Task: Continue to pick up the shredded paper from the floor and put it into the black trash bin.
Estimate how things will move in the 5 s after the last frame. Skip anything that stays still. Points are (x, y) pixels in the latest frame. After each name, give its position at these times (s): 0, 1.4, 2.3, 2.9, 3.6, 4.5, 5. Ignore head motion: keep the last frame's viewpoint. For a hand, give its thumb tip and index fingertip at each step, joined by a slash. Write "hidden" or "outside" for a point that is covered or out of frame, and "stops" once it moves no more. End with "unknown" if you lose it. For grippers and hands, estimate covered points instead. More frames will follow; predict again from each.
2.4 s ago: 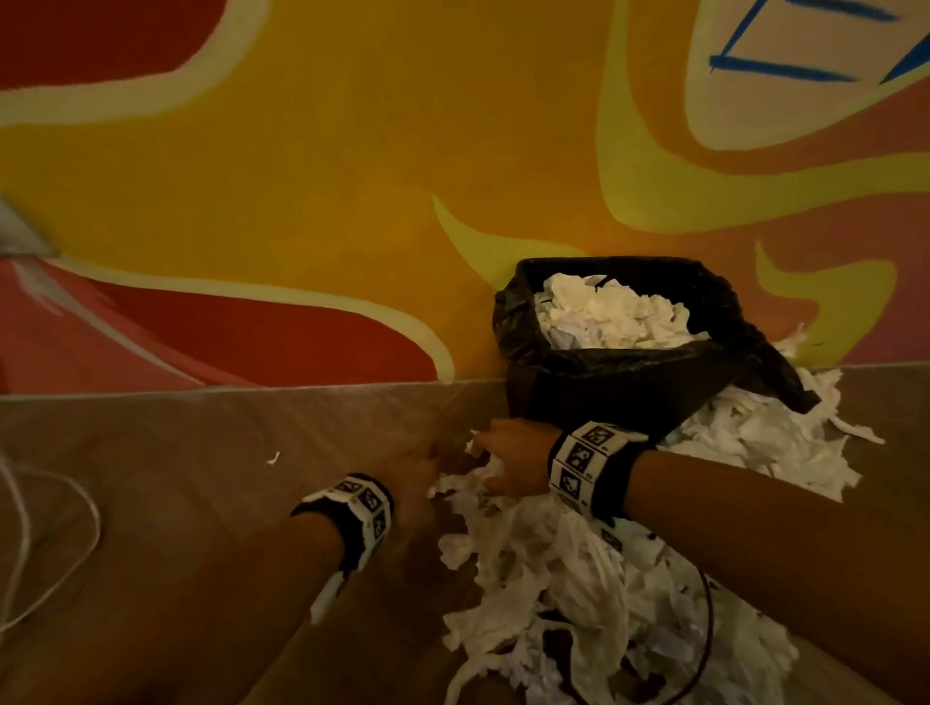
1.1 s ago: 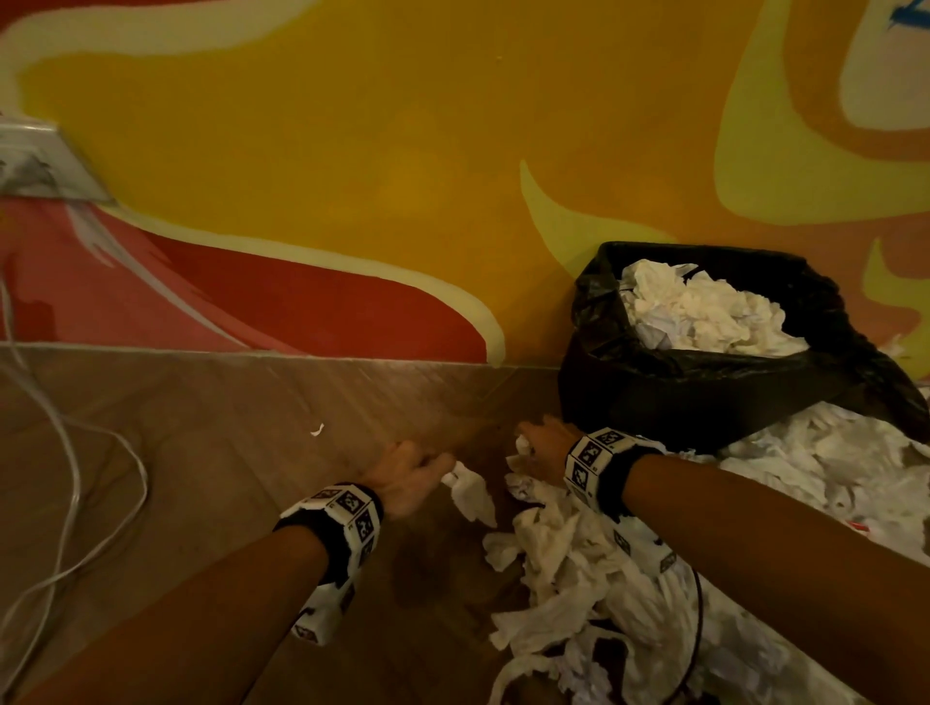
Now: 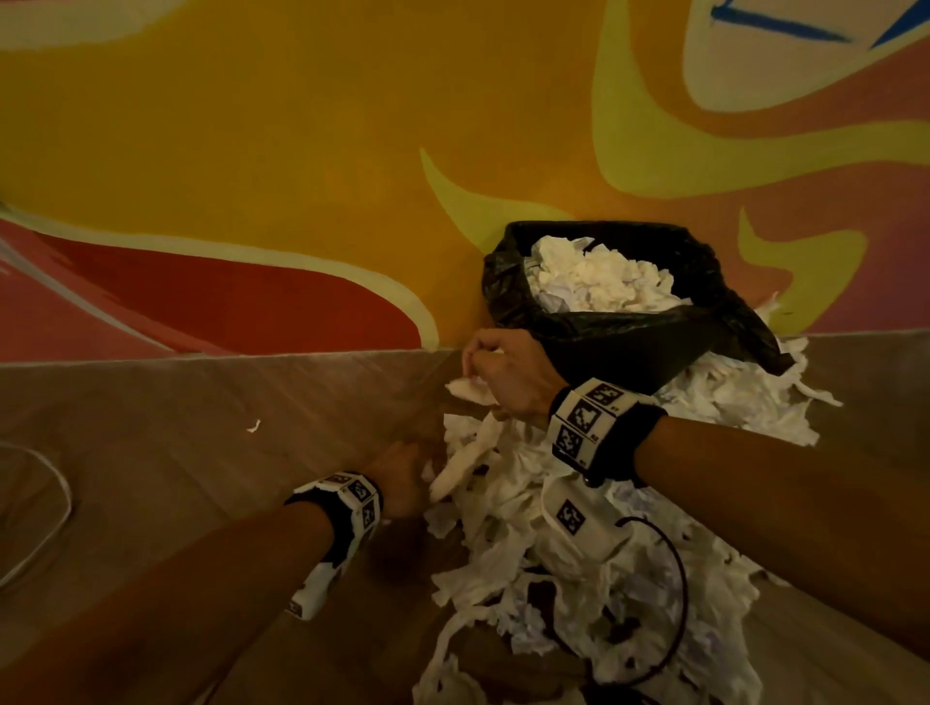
bunch of shredded white paper: (468, 422) (457, 434) (463, 441) (460, 417) (543, 239) (647, 269) (630, 284)
left hand: (436, 488)/(423, 494) (427, 454)/(403, 463) (423, 483)/(426, 467) (417, 383)/(431, 360) (533, 175)/(529, 194) (635, 271)/(623, 248) (592, 286)/(610, 285)
right hand: (474, 355)/(468, 373) (479, 416)/(507, 414) (484, 417)/(479, 420) (492, 398)/(481, 406) (544, 251)/(553, 249) (709, 258)/(696, 231) (677, 296)/(673, 309)

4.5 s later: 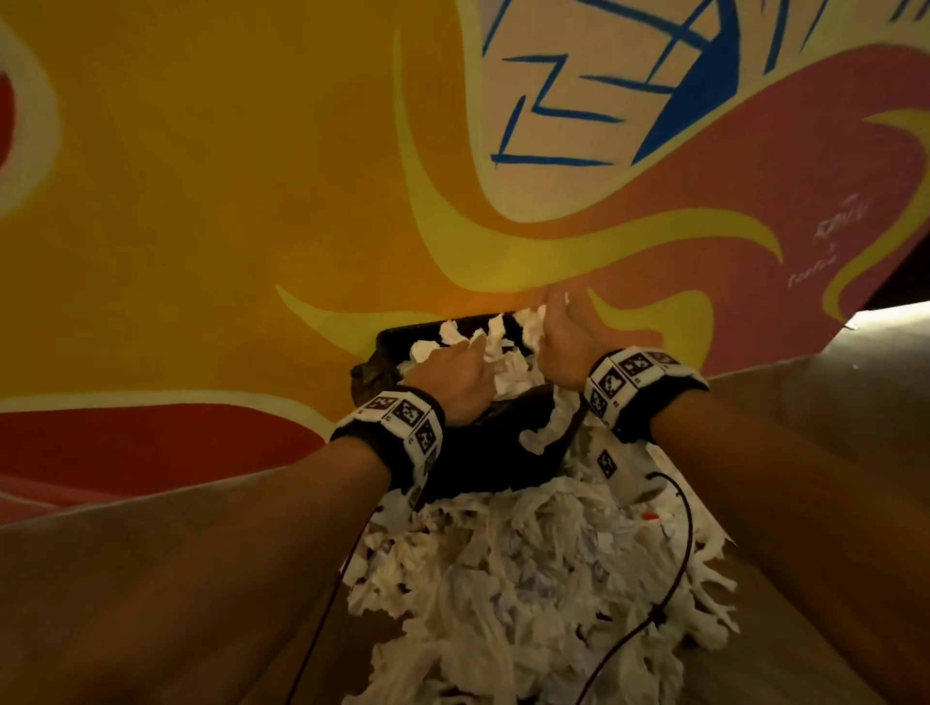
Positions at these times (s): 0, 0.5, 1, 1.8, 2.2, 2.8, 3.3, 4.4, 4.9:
bunch of shredded white paper: (506, 356) (499, 370) (491, 361) (463, 369) (471, 364) stops
bunch of shredded white paper: hidden hidden hidden hidden hidden (349, 572) (357, 569) (350, 528) (372, 540)
left hand: (490, 361)/(484, 339) (459, 378)/(479, 374) (481, 366)/(478, 383) (494, 387)/(472, 394) (462, 383)/(470, 367) (295, 525)/(309, 508) (315, 606)/(347, 553) (339, 620)/(326, 646) (401, 697)/(405, 626)
right hand: (549, 341)/(533, 320) (539, 375)/(543, 386) (490, 388)/(488, 382) (483, 385)/(493, 408) (478, 380)/(489, 358) (324, 508)/(317, 497) (379, 594)/(346, 520) (324, 519)/(341, 514) (343, 508)/(382, 535)

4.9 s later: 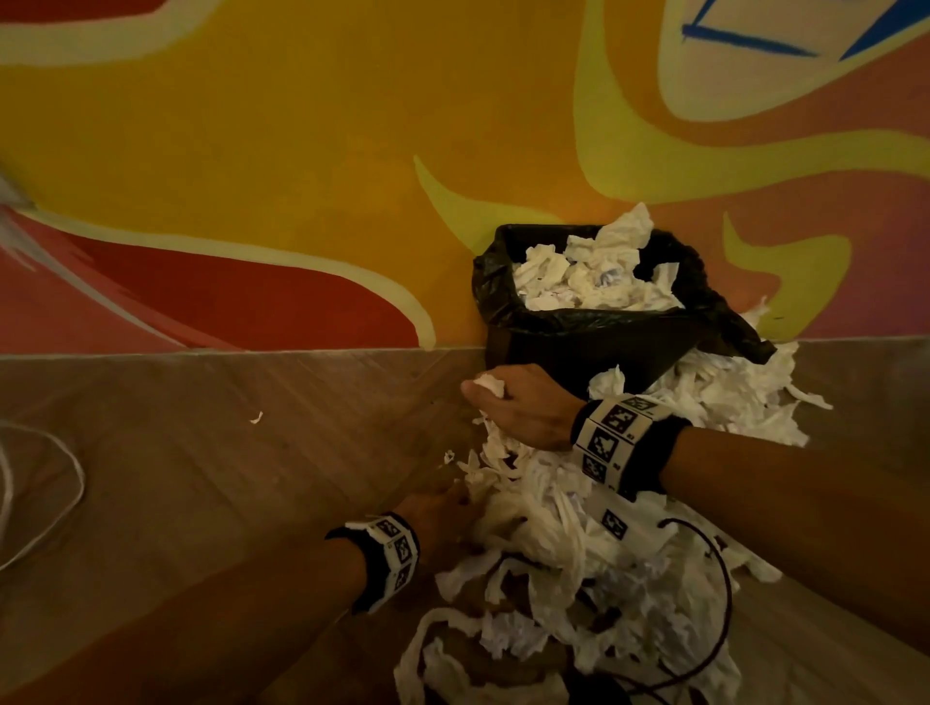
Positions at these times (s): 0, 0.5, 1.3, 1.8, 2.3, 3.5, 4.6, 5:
bunch of shredded white paper: (491, 414) (450, 478) (450, 473) (440, 429) (447, 375) (493, 265) (601, 283) (604, 278)
left hand: (476, 554)/(479, 502) (420, 441)/(427, 456) (424, 525)/(426, 516) (425, 537)/(440, 524) (399, 479)/(406, 481) (496, 282)/(500, 291) (576, 283)/(583, 291) (564, 273)/(573, 279)
right hand: (461, 383)/(494, 414) (465, 484)/(470, 458) (436, 454)/(460, 457) (437, 391)/(441, 379) (434, 384)/(434, 354) (488, 236)/(492, 234) (637, 282)/(643, 256) (661, 279)/(648, 264)

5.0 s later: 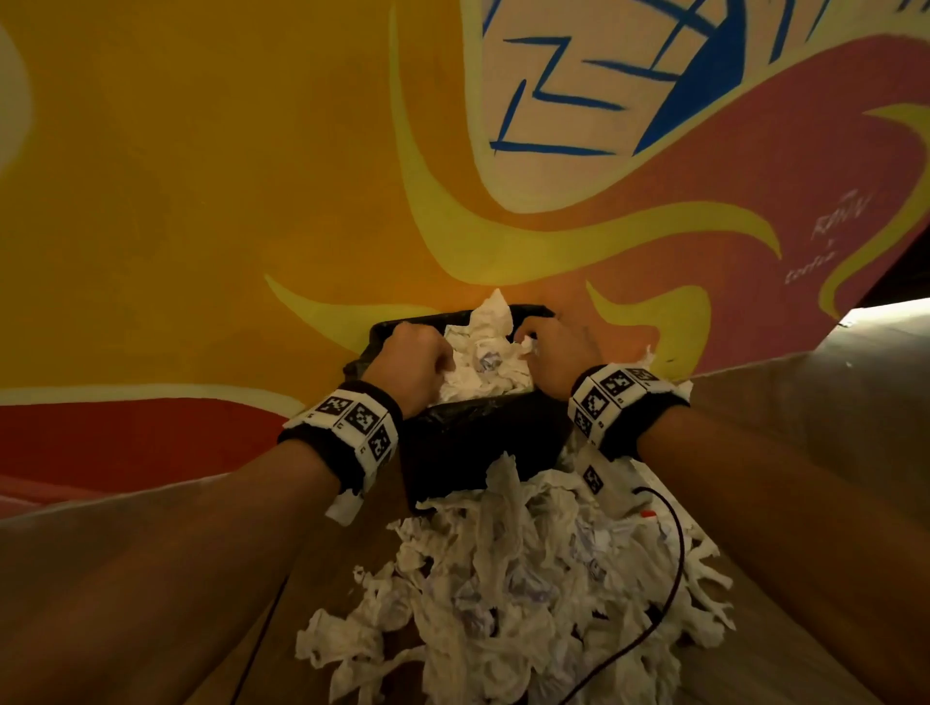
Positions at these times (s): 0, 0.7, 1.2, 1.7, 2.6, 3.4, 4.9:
bunch of shredded white paper: hidden hidden hidden (381, 652) (438, 685) (372, 646) (362, 578)
left hand: (437, 365)/(448, 368) (497, 382)/(467, 394) (443, 369)/(460, 361) (428, 533)/(439, 539) outside (357, 649)/(348, 619) (285, 607)/(297, 621)
right hand: (534, 354)/(521, 341) (496, 378)/(518, 397) (502, 363)/(507, 356) (459, 608)/(452, 597) (480, 668)/(467, 648) outside (347, 526)/(364, 561)

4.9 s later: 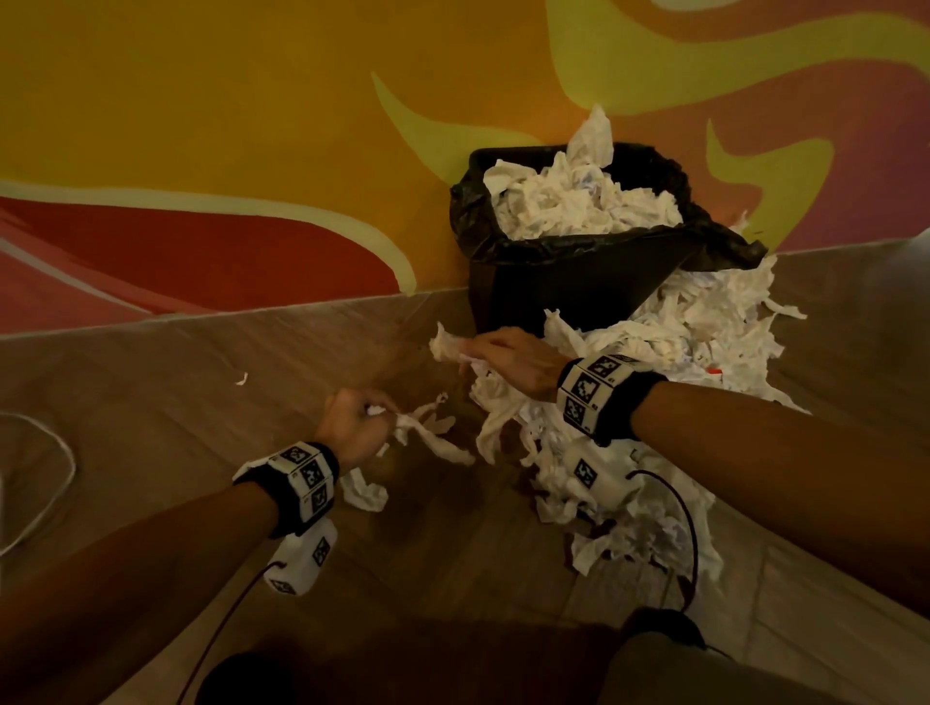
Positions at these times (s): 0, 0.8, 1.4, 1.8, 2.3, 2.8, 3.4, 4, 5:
bunch of shredded white paper: (458, 392) (382, 433) (468, 401) (502, 385) (510, 302) (649, 103) (637, 187) (612, 184) (581, 198)
left hand: (389, 409)/(403, 420) (382, 430)/(403, 427) (448, 433)/(443, 393) (438, 420)/(427, 426) (489, 288)/(477, 279) (587, 35)/(576, 31) (624, 200)/(609, 199) (596, 197)/(569, 156) (601, 224)/(562, 230)
right hand: (456, 343)/(464, 377) (471, 392)/(451, 365) (466, 402)/(467, 392) (488, 383)/(491, 369) (550, 293)/(523, 287) (752, 67)/(743, 69) (667, 215)/(653, 170) (617, 210)/(609, 167) (612, 210)/(621, 225)

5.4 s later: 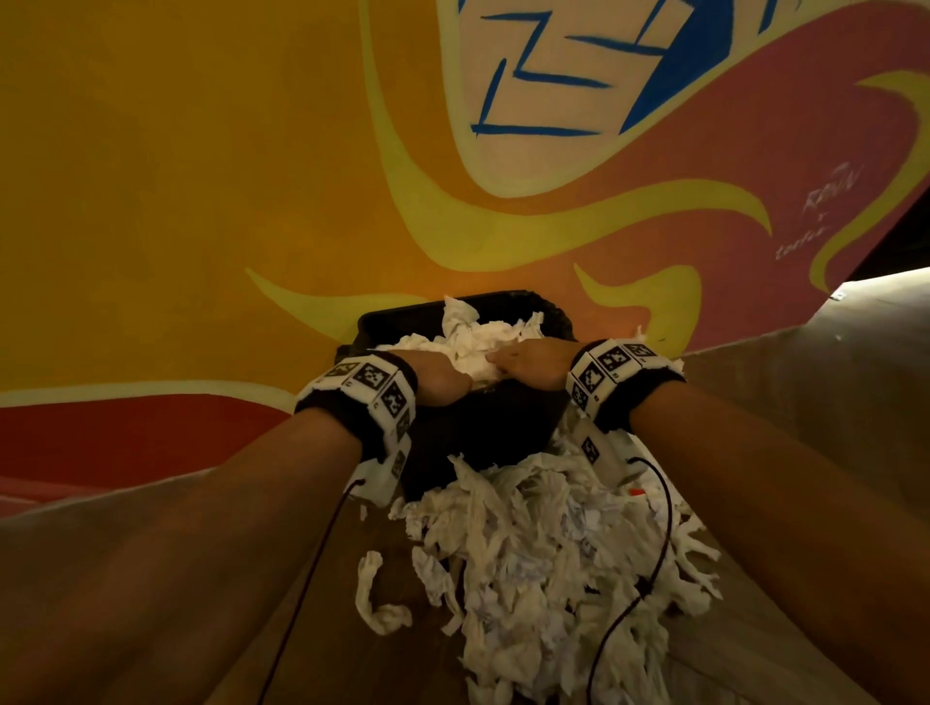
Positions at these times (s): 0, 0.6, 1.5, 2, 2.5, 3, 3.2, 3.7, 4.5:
clump of white paper strips: hidden (478, 537) (468, 531) (473, 531) (466, 526) (457, 510) (460, 505) (475, 521) (458, 517)
small wad of white paper: hidden (375, 616) (401, 597) (392, 507) (416, 518) (383, 521) (413, 547) (432, 531) (373, 528)
left hand: (469, 377)/(447, 379) (438, 523)/(446, 525) (396, 603)/(401, 586) (412, 518)/(391, 499) (430, 529)/(413, 538) (399, 545)/(389, 525) (410, 559)/(416, 536) (439, 543)/(442, 536) (401, 483)/(395, 515)
right hand: (496, 360)/(501, 375) (499, 497)/(483, 491) (487, 663)/(452, 611) (467, 641)/(447, 581) (469, 576)/(468, 532) (468, 478)/(461, 465) (456, 464)/(460, 473) (490, 513)/(481, 506) (475, 542)/(471, 532)

